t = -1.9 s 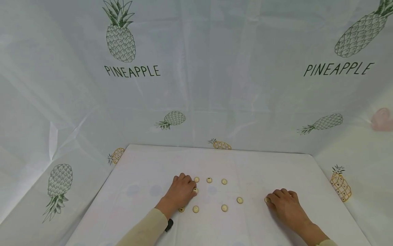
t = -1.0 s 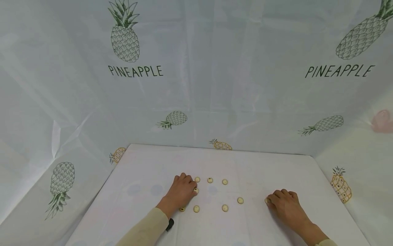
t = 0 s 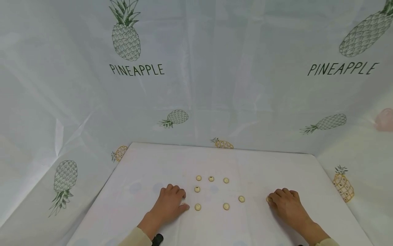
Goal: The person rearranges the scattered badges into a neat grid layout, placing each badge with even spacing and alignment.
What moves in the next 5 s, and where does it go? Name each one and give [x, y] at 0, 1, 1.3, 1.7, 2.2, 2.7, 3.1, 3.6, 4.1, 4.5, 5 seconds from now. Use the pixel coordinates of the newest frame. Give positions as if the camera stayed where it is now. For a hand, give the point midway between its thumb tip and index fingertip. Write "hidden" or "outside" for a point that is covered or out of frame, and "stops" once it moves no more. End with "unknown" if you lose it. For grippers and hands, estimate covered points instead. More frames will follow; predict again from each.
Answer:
round cream badge: [184, 206] [184, 205] [184, 205] [184, 204] [184, 204] [186, 203] [190, 197] [206, 191] [212, 190] stops
left hand: [186, 206] [184, 209] [184, 209] [184, 208] [185, 208] [185, 205] [189, 199] [205, 193] [212, 192] stops

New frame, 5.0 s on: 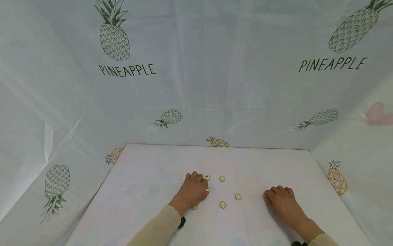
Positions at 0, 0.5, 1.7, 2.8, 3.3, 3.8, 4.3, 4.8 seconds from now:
left hand: [208, 192] [208, 192] [208, 192] [197, 202] [195, 211] [193, 210] stops

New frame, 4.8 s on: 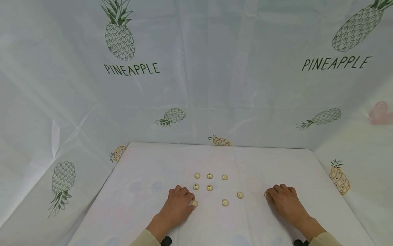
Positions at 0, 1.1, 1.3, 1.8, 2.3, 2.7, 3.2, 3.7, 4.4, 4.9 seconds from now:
round cream badge: [195, 203] [195, 204] [197, 202] [208, 193] [221, 188] [224, 188] stops
left hand: [195, 207] [195, 208] [196, 205] [209, 195] [221, 191] [225, 191] [226, 192] [227, 192] [228, 201] [228, 205]

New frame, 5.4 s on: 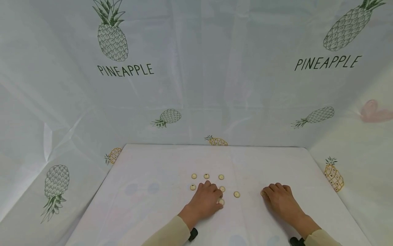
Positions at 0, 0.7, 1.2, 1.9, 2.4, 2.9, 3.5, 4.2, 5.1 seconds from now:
round cream badge: [221, 202] [222, 203] [221, 202] [198, 196] [180, 197] [182, 204] [188, 201] stops
left hand: [223, 204] [222, 204] [220, 203] [198, 199] [179, 200] [181, 207] [187, 204] [190, 204] [191, 204]

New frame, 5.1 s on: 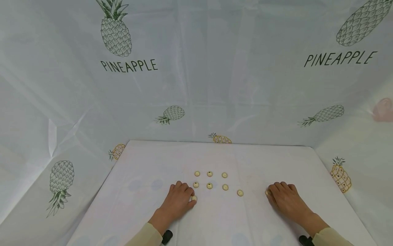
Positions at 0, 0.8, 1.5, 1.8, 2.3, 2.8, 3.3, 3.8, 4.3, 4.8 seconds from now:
round cream badge: [240, 193] [240, 193] [240, 193] [241, 194] [239, 196] [240, 196] [240, 196] [236, 197] [222, 195] [211, 197]
left hand: [194, 202] [216, 192] [245, 195] [243, 197] [240, 197] [241, 199] [240, 198] [234, 199] [221, 197] [211, 200]

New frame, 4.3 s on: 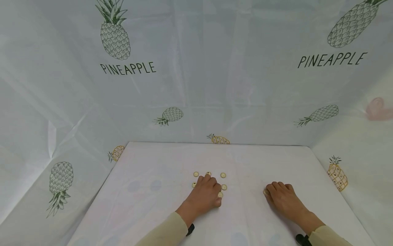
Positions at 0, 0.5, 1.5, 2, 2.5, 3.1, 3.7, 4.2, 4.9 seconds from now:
round cream badge: [220, 195] [210, 197] [208, 200] stops
round cream badge: [265, 191] [265, 191] [265, 191] [265, 191] [265, 191] [265, 191] [265, 192] [263, 192] [237, 195]
left hand: [219, 197] [209, 200] stops
right hand: [270, 196] [271, 197] [270, 196] [271, 197] [271, 197] [271, 196] [269, 197] [267, 196] [242, 198]

